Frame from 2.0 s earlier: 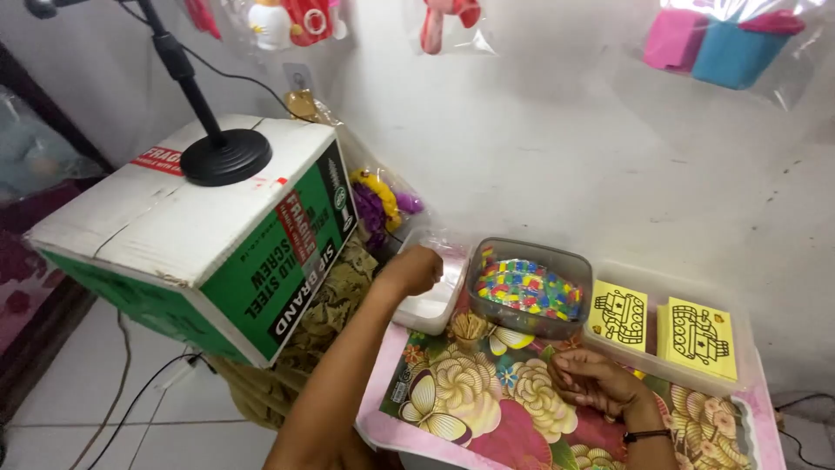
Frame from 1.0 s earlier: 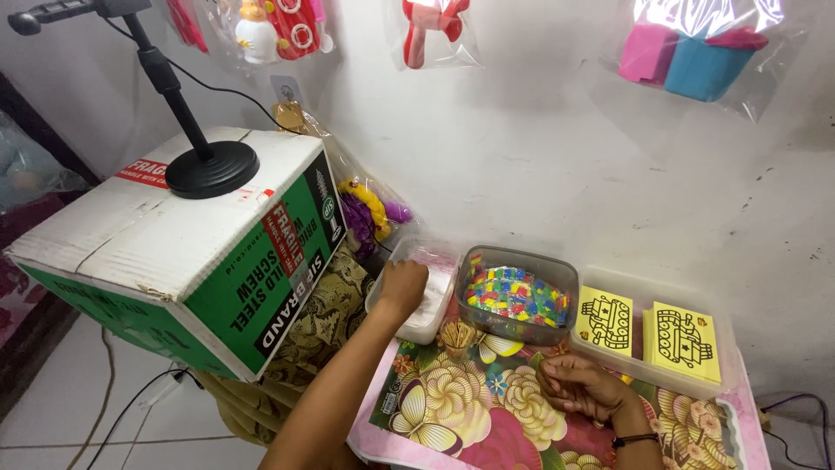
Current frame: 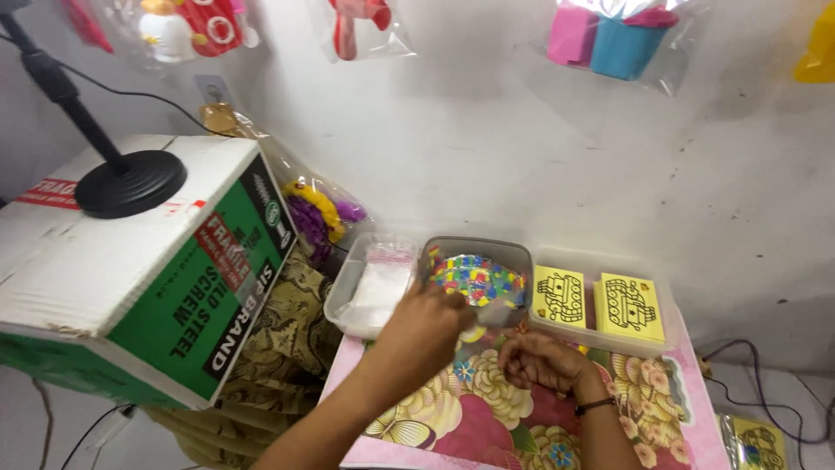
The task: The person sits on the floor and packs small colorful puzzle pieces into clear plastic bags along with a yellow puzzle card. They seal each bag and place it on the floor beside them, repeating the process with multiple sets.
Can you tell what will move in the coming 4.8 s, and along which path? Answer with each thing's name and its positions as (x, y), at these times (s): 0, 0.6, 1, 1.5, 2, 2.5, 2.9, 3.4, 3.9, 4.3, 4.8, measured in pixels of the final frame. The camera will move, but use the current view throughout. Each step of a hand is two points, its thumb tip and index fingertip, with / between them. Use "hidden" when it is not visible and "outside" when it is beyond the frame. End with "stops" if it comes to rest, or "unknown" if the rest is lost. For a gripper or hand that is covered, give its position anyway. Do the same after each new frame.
clear plastic bag: (485, 317) (511, 381) (502, 379) (503, 373) (501, 371) (500, 370) (495, 365) (493, 368) stops
yellow tank picture card: (558, 296) (558, 296) (558, 296) (558, 296) (558, 296) (558, 296) (558, 296) (558, 296) (556, 296) (556, 285) (583, 323)
left hand: (450, 317)/(472, 319) (500, 393)/(502, 379) (496, 371)/(475, 363) (498, 363)/(499, 366) (497, 368)/(490, 372) (496, 355)/(485, 370) (490, 354)/(480, 371) (491, 369)/(487, 367) stops
right hand: (519, 341)/(504, 365) (511, 351)/(509, 351) (515, 347)/(511, 346) (513, 337)/(509, 338) (517, 335)/(514, 340) (522, 334)/(516, 346) (531, 323)/(520, 349) (563, 338)/(544, 331) (557, 312)/(585, 315) (560, 294)/(579, 281) (605, 326)/(620, 307)

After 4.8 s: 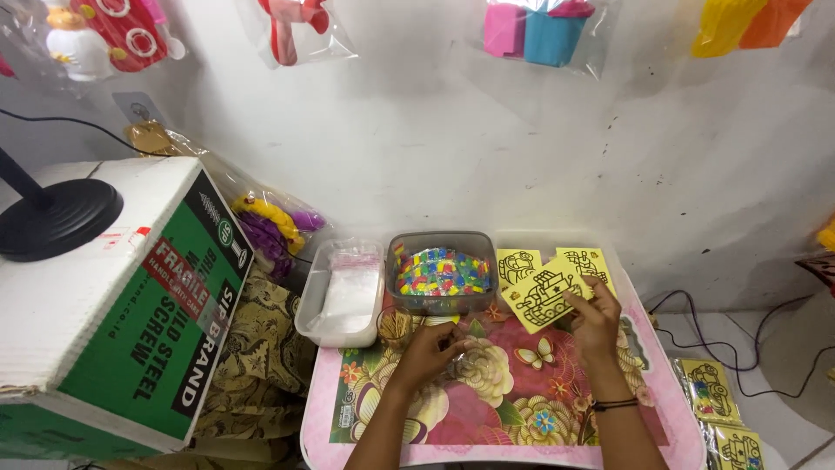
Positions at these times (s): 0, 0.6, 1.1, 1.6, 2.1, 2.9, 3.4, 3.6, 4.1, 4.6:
yellow tank picture card: (548, 294) (528, 303) (520, 303) (518, 303) (515, 310) (509, 318) (499, 326) (494, 331) (488, 333) (476, 353)
right hand: (568, 294)/(579, 274) (553, 309)/(562, 299) (540, 306)/(548, 294) (541, 308)/(550, 298) (533, 311)/(542, 299) (530, 316)/(532, 305) (517, 319)/(516, 303) (510, 320)/(511, 300) (508, 322)/(505, 303) (496, 336)/(492, 322)

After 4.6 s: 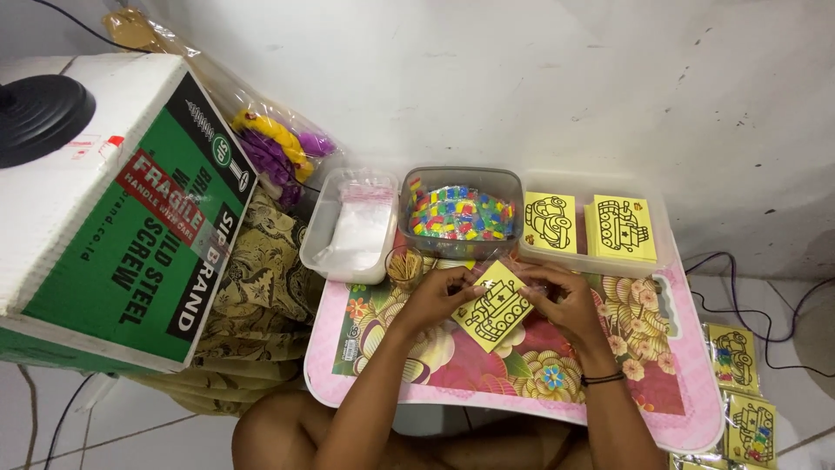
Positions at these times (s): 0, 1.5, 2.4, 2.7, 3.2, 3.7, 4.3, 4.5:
clear plastic bag: (496, 303) (512, 276) (507, 284) (508, 282) (507, 291) (502, 289) (486, 289) (480, 289)
yellow tank picture card: (493, 307) (503, 278) (494, 284) (493, 283) (490, 290) (479, 291) stops
left hand: (484, 291)/(475, 297) (478, 292)/(474, 303) (475, 280)/(476, 289) (472, 278)/(472, 292) (476, 287)/(463, 312) (463, 286)/(453, 303) stops
right hand: (517, 291)/(515, 276) (541, 275)/(543, 259) (537, 281)/(535, 266) (537, 282)/(535, 269) (551, 274)/(545, 286) (580, 266)/(571, 268) (429, 200)/(410, 193) (429, 196)/(404, 190)

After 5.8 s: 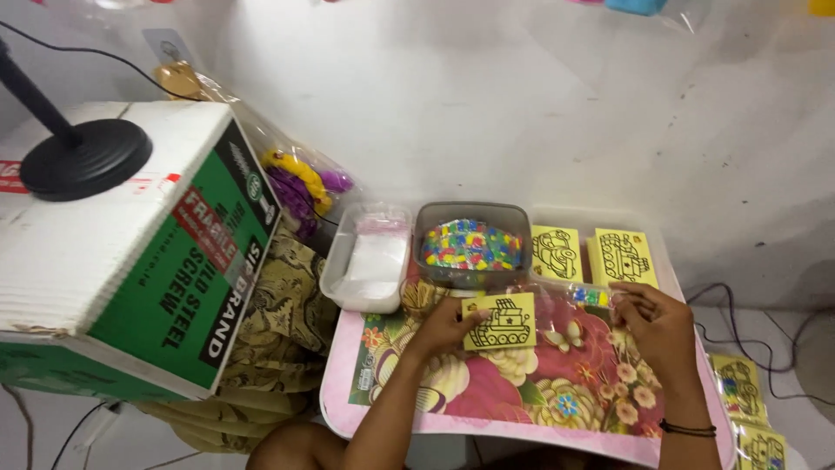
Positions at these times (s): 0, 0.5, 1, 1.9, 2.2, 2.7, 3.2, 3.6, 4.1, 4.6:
small packet of colorful pieces: (590, 298) (549, 322) (517, 323) (503, 326) (497, 314) (501, 316) (502, 311) (501, 311) (499, 310) (497, 302)
left hand: (492, 313)/(465, 336) (495, 312)/(466, 343) (494, 310)/(462, 341) (497, 327)/(485, 342) (498, 323)/(478, 342) (497, 319)/(461, 338) (493, 317)/(465, 338) (495, 322)/(467, 343) (490, 316)/(465, 337) (487, 302)/(476, 328)
right hand: (616, 303)/(612, 285) (579, 321)/(573, 303) (539, 325)/(553, 308) (519, 335)/(517, 322) (520, 320)/(522, 320) (517, 331)/(516, 319) (518, 318)/(515, 310) (522, 317)/(519, 308) (520, 315)/(518, 308) (533, 306)/(526, 296)

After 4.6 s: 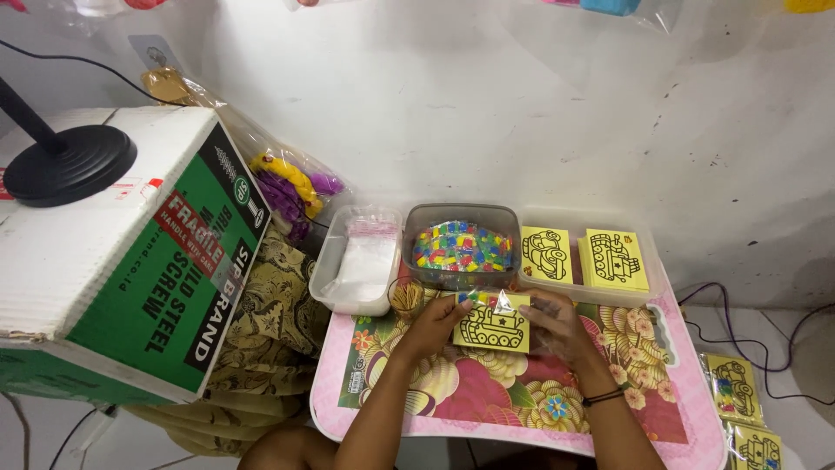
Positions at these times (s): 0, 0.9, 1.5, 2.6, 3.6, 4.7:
clear plastic bag: (508, 321) (515, 307) (518, 309) (474, 325) (509, 319) (504, 321)
yellow tank picture card: (492, 321) (507, 307) (491, 320) (474, 325) (489, 318) (488, 320)
small packet of colorful pieces: (483, 302) hidden hidden (466, 296) (476, 297) (480, 303)
thin wooden stick: hidden hidden hidden hidden (569, 322) (498, 324)
left hand: (471, 301)/(461, 328) (457, 306)/(462, 315) (443, 317)/(452, 320) (462, 307)/(467, 322) (465, 301)/(460, 319) (471, 298)/(460, 325)
right hand: (519, 305)/(513, 295) (424, 303)/(412, 293) (422, 302)/(416, 303) (477, 317)/(470, 312) (593, 333)/(590, 322) (503, 334)/(500, 324)

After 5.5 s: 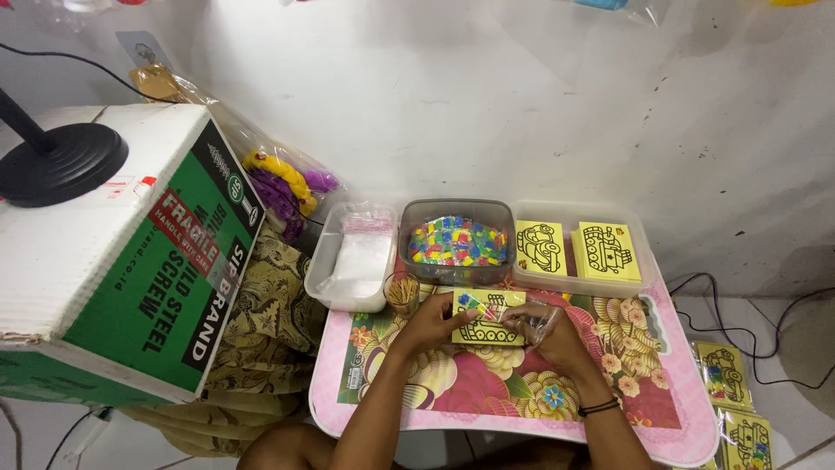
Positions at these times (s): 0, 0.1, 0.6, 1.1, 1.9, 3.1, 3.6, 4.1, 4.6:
yellow tank picture card: (488, 317) (488, 317) (487, 318) (486, 317) (485, 311) (499, 345) (495, 336) stops
small packet of colorful pieces: (479, 307) (479, 307) (475, 305) (475, 300) (475, 296) (489, 359) (486, 351) (483, 348) (489, 353)
left hand: (471, 314)/(477, 315) (469, 316)/(475, 314) (469, 317)/(478, 310) (467, 314)/(476, 312) (466, 310)/(474, 306) (470, 305)/(473, 301) (467, 302)/(463, 293) (470, 300)/(473, 289) (471, 304)/(477, 293)
right hand: (506, 327)/(499, 319) (507, 330)/(500, 322) (508, 324)/(502, 315) (505, 332)/(503, 312) (582, 287)/(554, 289) (524, 312)/(540, 270) (524, 308)/(535, 272) (524, 309)/(526, 283) (521, 308)/(520, 289)

